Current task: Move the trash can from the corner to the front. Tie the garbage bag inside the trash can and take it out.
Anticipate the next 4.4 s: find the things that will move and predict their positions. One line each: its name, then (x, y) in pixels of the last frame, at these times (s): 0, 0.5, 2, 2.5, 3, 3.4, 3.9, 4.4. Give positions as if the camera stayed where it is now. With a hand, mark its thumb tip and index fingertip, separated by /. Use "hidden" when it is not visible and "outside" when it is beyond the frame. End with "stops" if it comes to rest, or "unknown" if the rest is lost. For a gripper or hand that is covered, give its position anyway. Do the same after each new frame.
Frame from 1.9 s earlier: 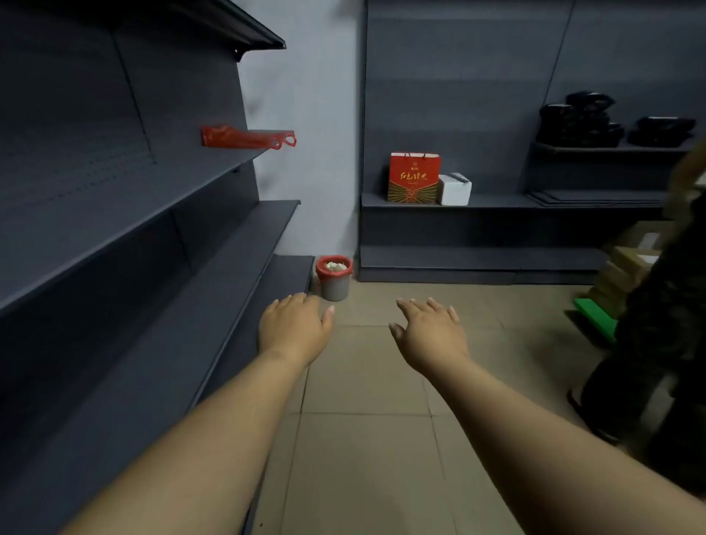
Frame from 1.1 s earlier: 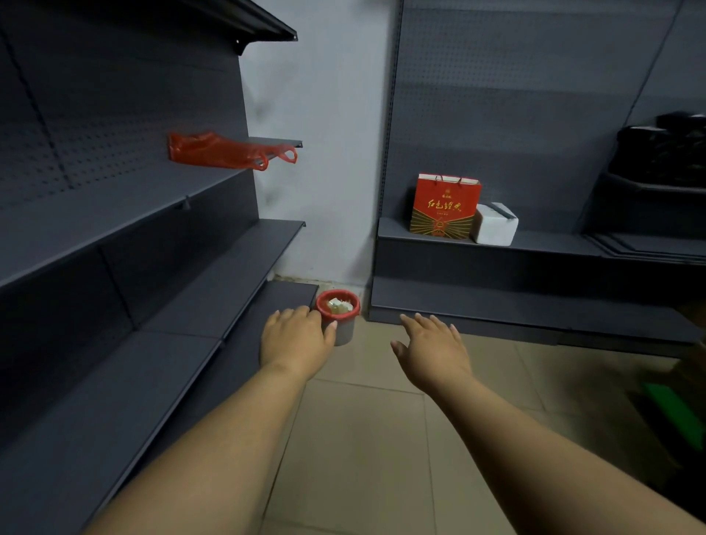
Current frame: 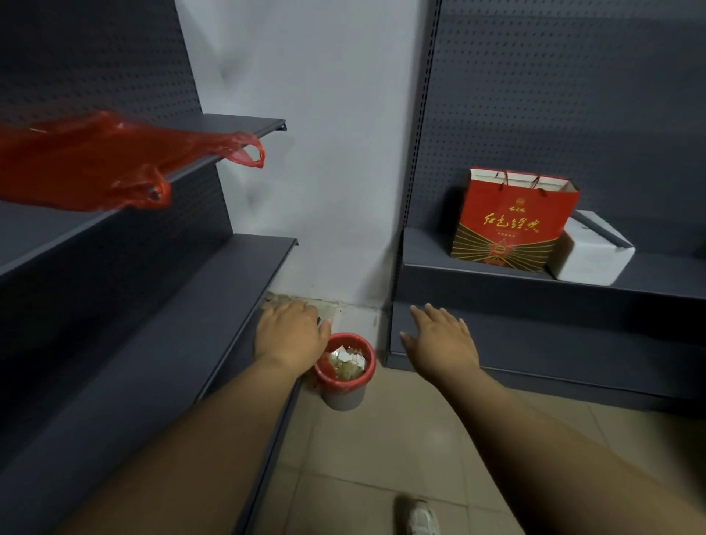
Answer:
left hand: (327, 317)/(310, 314) (351, 238)/(339, 243) (307, 359)/(304, 377) (303, 362)/(305, 373) (307, 360)/(312, 368) (309, 362)/(321, 376) (307, 364)/(321, 373) (301, 363)/(313, 374)
right hand: (401, 328)/(414, 299) (401, 241)/(403, 228) (356, 331)/(356, 323) (359, 332)/(358, 324) (367, 335)/(367, 330) (364, 343)/(360, 348) (368, 354)/(365, 359) (371, 357)/(367, 361)

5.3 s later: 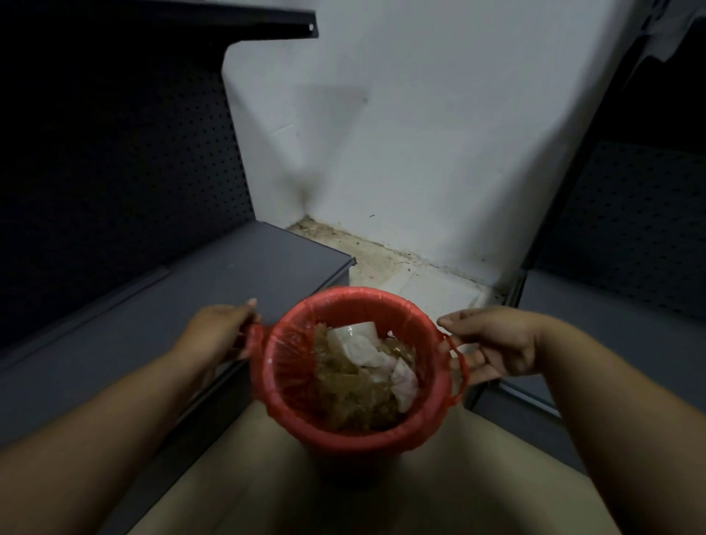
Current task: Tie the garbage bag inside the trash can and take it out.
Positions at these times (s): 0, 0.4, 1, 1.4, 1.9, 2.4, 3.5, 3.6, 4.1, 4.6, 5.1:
red garbage bag filled with trash: (356, 370) (353, 371) (348, 378) (351, 378) (354, 377) (349, 350) (351, 354) (351, 354) (354, 357) (352, 352) (347, 347)
left hand: (258, 298)/(265, 322) (254, 330)/(253, 323) (247, 346)/(249, 330) (256, 331)/(252, 336) (257, 342)/(260, 340) (262, 296)/(276, 284) (269, 281)/(279, 286) (281, 272)/(282, 291) (286, 271)/(288, 284) (275, 257)/(282, 264) (277, 282)/(275, 281)
right hand: (435, 326)/(430, 337) (441, 373)/(438, 355) (446, 366)/(444, 347) (435, 337)/(436, 344) (435, 333)/(439, 346) (428, 298)/(421, 291) (427, 294)/(420, 298) (419, 288)/(424, 299) (410, 281)/(414, 292) (404, 272)/(400, 276) (407, 306)/(428, 308)

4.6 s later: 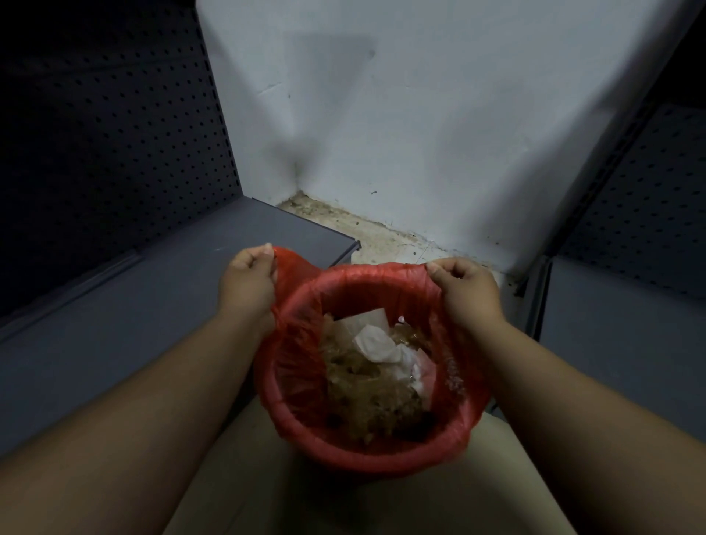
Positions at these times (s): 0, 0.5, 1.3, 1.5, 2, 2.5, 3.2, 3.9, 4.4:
red garbage bag filled with trash: (371, 366) (366, 362) (367, 370) (365, 383) (364, 353) (365, 352) (377, 367) (370, 371) (364, 370)
left hand: (270, 244)/(279, 253) (275, 279)/(271, 276) (259, 355)/(257, 378) (267, 378)/(264, 378) (309, 231)/(298, 248) (355, 208)/(383, 232) (426, 259)/(428, 275) (383, 254)/(390, 247) (378, 284)/(376, 301)
right hand: (429, 263)/(425, 269) (437, 308)/(458, 307) (477, 394)/(470, 394) (470, 337)/(467, 344) (474, 232)/(488, 252) (436, 222)/(444, 215) (409, 252)/(423, 249) (358, 325)/(363, 297) (387, 318)/(380, 271)

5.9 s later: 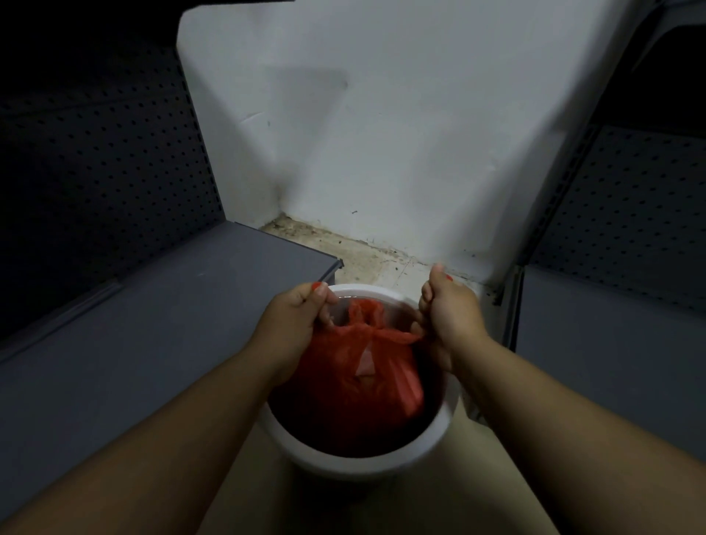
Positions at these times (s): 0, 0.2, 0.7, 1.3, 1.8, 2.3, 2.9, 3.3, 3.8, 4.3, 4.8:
red garbage bag filled with trash: (353, 384) (354, 383) (356, 387) (368, 390) (371, 388) (378, 396) (373, 396) (370, 402) (370, 404) (364, 406) (361, 401)
left hand: (321, 284)/(339, 305) (302, 293)/(315, 317) (298, 267)/(324, 276) (340, 291)/(367, 311) (343, 285)/(353, 315) (409, 331)/(415, 335) (379, 317)/(392, 326) (386, 329)/(381, 324) (388, 336)/(381, 357) (386, 330)/(387, 351) (371, 324)/(367, 329)
right hand: (437, 262)/(433, 296) (454, 276)/(454, 310) (454, 252)/(425, 281) (414, 278)/(393, 295) (435, 274)/(427, 301) (375, 275)/(377, 277) (408, 286)/(406, 290) (378, 349)/(378, 361) (392, 346)/(387, 351) (372, 350)/(368, 338) (392, 366)/(398, 376)

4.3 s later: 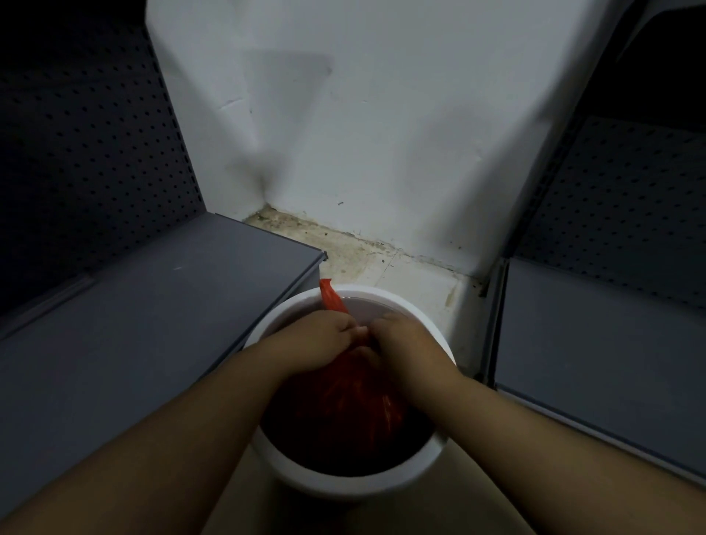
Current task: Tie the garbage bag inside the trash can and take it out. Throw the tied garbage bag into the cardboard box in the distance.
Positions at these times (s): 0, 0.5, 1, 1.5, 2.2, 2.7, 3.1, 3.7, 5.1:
red garbage bag filled with trash: (344, 403) (342, 397) (332, 401) (334, 401) (350, 356) hidden hidden hidden hidden
left hand: (368, 325)/(368, 346) (353, 319)/(349, 324) (350, 310)/(348, 318) (279, 324)/(274, 299) (271, 275)/(270, 259) unknown
right hand: (353, 345)/(350, 332) (374, 361)/(380, 371) (348, 357)/(350, 344) (353, 357)/(350, 364) (386, 289)/(379, 284) unknown

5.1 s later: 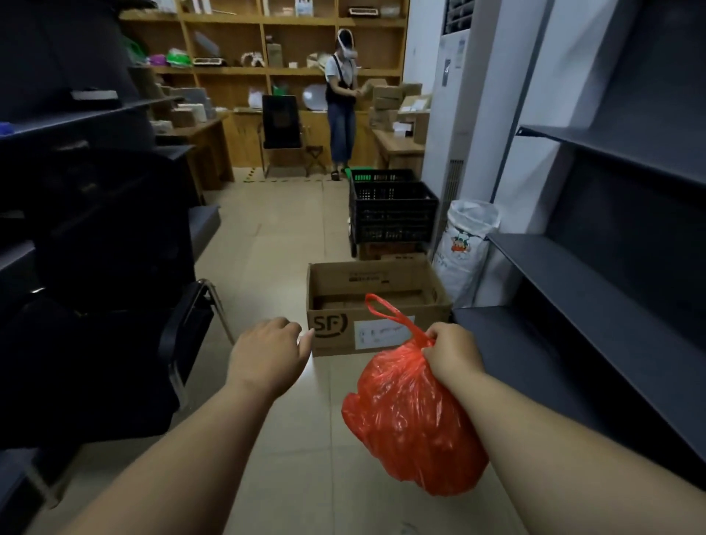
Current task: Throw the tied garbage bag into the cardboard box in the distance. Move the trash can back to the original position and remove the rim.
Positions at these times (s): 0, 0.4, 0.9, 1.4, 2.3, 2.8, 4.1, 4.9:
red garbage bag filled with trash: (417, 419) (419, 289) (408, 250) (384, 212) (375, 205) hidden hidden hidden
left hand: (309, 327)/(297, 336) (353, 232)/(344, 245) (359, 201)/(350, 210) (349, 179)/(344, 185) (397, 159)/(392, 168) (497, 172)/(493, 179) unknown
right hand: (426, 344)/(423, 338) (421, 262)/(420, 258) (409, 226)/(406, 226) (390, 202)/(386, 202) (426, 180)/(426, 181) (526, 198)/(536, 199) unknown

